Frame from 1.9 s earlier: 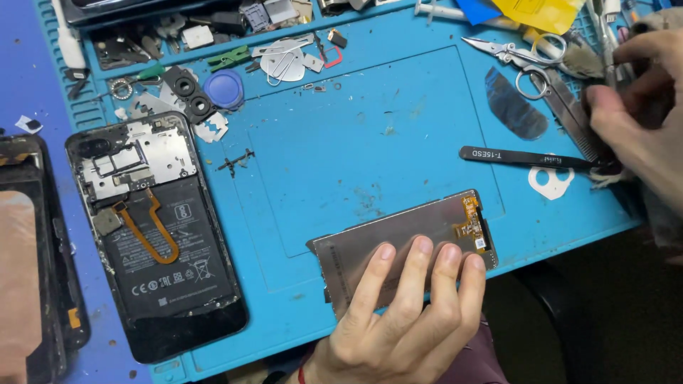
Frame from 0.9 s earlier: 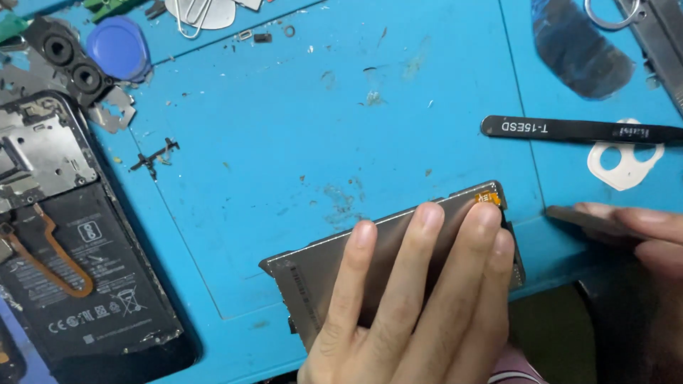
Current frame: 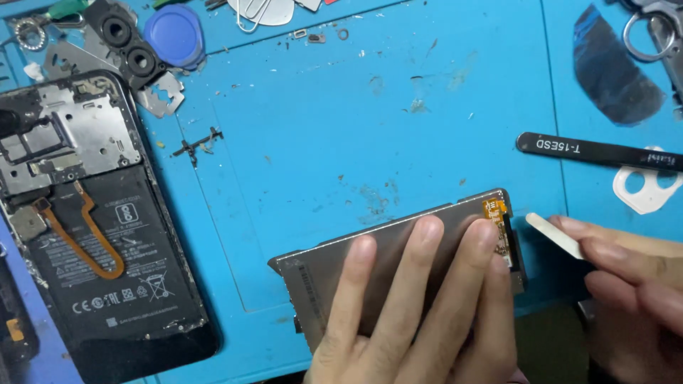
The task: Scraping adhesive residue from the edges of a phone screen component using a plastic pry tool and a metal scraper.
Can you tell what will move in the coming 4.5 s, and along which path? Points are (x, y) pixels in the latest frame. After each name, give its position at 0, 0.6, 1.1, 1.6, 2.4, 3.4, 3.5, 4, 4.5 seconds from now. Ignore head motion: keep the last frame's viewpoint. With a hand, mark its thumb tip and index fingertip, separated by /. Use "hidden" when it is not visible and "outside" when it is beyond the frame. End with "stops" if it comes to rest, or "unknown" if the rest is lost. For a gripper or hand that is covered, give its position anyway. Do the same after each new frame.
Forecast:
flat metal scraper tool: (576, 252) (590, 242) (585, 247) (568, 240) (563, 240) (558, 248) stops
left hand: (522, 325)/(505, 257) (475, 260)/(500, 225) (484, 313)/(492, 294) (511, 277)/(514, 235) (482, 265)/(491, 241) (481, 262)/(491, 227) (480, 260)/(491, 229) (497, 260)/(489, 272) (481, 260)/(492, 225)
right hand: (613, 312)/(620, 272) (636, 273)/(608, 246) (612, 286)/(661, 284) (590, 271)/(621, 275) (582, 296)/(610, 273) (589, 293)/(619, 292) (588, 288)/(618, 289) (577, 297)/(619, 285) (575, 294)/(618, 289)

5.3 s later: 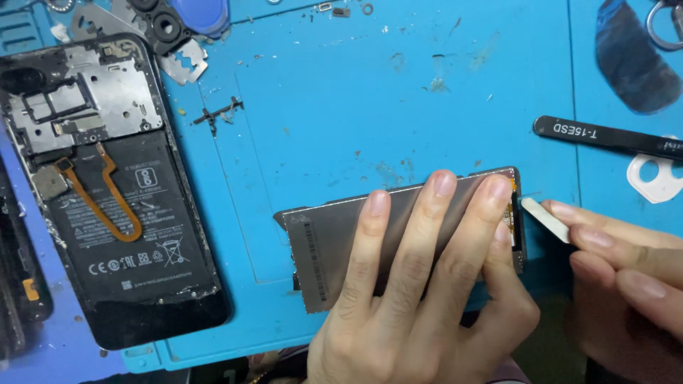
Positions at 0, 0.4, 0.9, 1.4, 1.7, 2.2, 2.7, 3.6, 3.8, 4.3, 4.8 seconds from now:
right hand: (587, 270)/(634, 277) (583, 265)/(632, 273) (583, 255)/(628, 273) (587, 262)/(631, 273) (587, 258)/(622, 270) (582, 260)/(630, 273) (588, 256)/(628, 268) (586, 257)/(631, 270) (588, 257)/(629, 273) (587, 263)/(633, 267) (584, 260)/(619, 267)

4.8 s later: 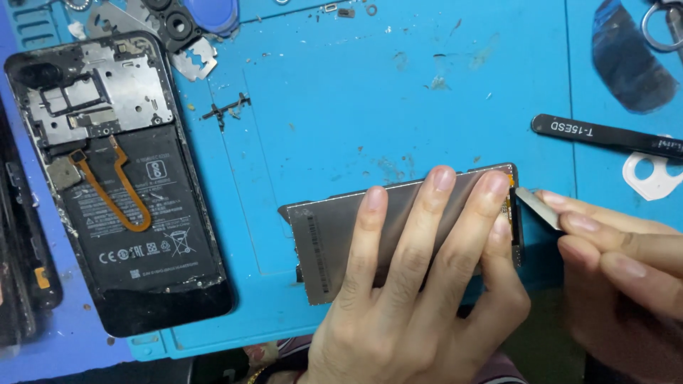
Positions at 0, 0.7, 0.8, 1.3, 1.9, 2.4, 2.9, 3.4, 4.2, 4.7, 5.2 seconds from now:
right hand: (580, 254)/(613, 260) (583, 239)/(592, 251) (582, 238)/(594, 258) (581, 239)/(616, 259) (583, 243)/(608, 262) (577, 240)/(613, 255) (584, 244)/(617, 261) (572, 239)/(606, 251) (566, 266)/(612, 252) (578, 234)/(610, 257) (566, 233)/(585, 235)

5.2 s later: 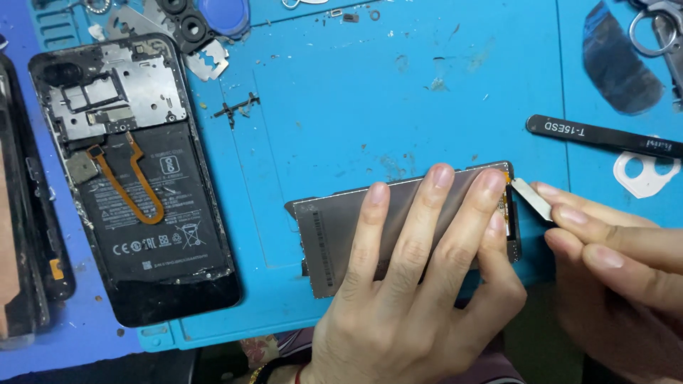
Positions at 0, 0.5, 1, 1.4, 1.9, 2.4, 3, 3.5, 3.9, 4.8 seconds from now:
flat metal scraper tool: (554, 219) (552, 215) (554, 206) (553, 217) (560, 223) (556, 204) (559, 193) (560, 193) (558, 205) (560, 203)
right hand: (560, 230)/(577, 231) (556, 263)/(594, 244) (557, 235)/(592, 241) (556, 271)/(594, 249) (571, 251)/(609, 259) (568, 227)/(596, 238) (570, 220)/(605, 225) (569, 216)/(605, 223) (576, 223)/(601, 226) (575, 224)/(608, 227)

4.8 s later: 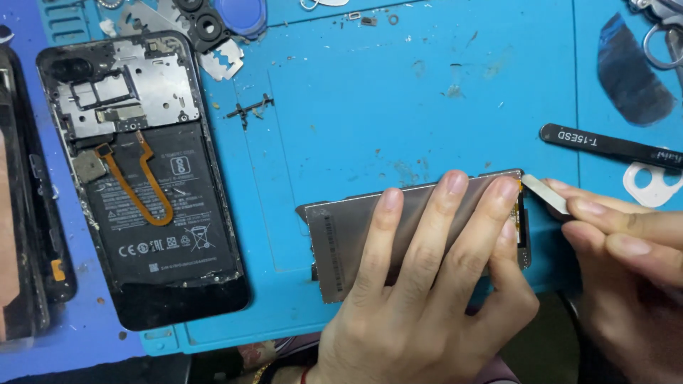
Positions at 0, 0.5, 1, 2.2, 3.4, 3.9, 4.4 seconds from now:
flat metal scraper tool: (567, 210) (576, 229) (577, 220) (581, 226) (587, 193) (577, 203) (577, 205)
right hand: (582, 232)/(616, 236) (593, 255)/(625, 263) (591, 240)/(618, 243) (607, 231)/(607, 235) (598, 207)/(602, 209) (590, 223)/(622, 223) (586, 212)/(574, 198)

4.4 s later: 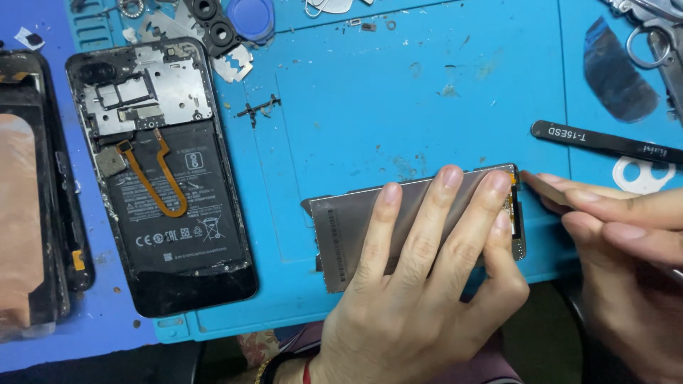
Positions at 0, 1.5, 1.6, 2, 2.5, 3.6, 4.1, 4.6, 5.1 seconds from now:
phone screen panel with orange flex circuit: (418, 228) (420, 233) (421, 234) (417, 237) (416, 230) (402, 227) (404, 225) stops
flat metal scraper tool: (569, 202) (612, 181) (617, 182) (593, 219) hidden (571, 197) (569, 191) (566, 189) (584, 180)
left hand: (517, 228)/(501, 231) (515, 229)/(504, 235) (515, 230)/(506, 232) (512, 241)/(509, 233) (517, 275)/(520, 234) (507, 233)/(491, 216) (509, 236)/(494, 214) (508, 240)/(497, 216) (508, 236)/(494, 221)
right hand: (577, 208)/(566, 195) (609, 187)/(604, 168) (625, 190)/(614, 174) (628, 293)/(599, 234) unknown

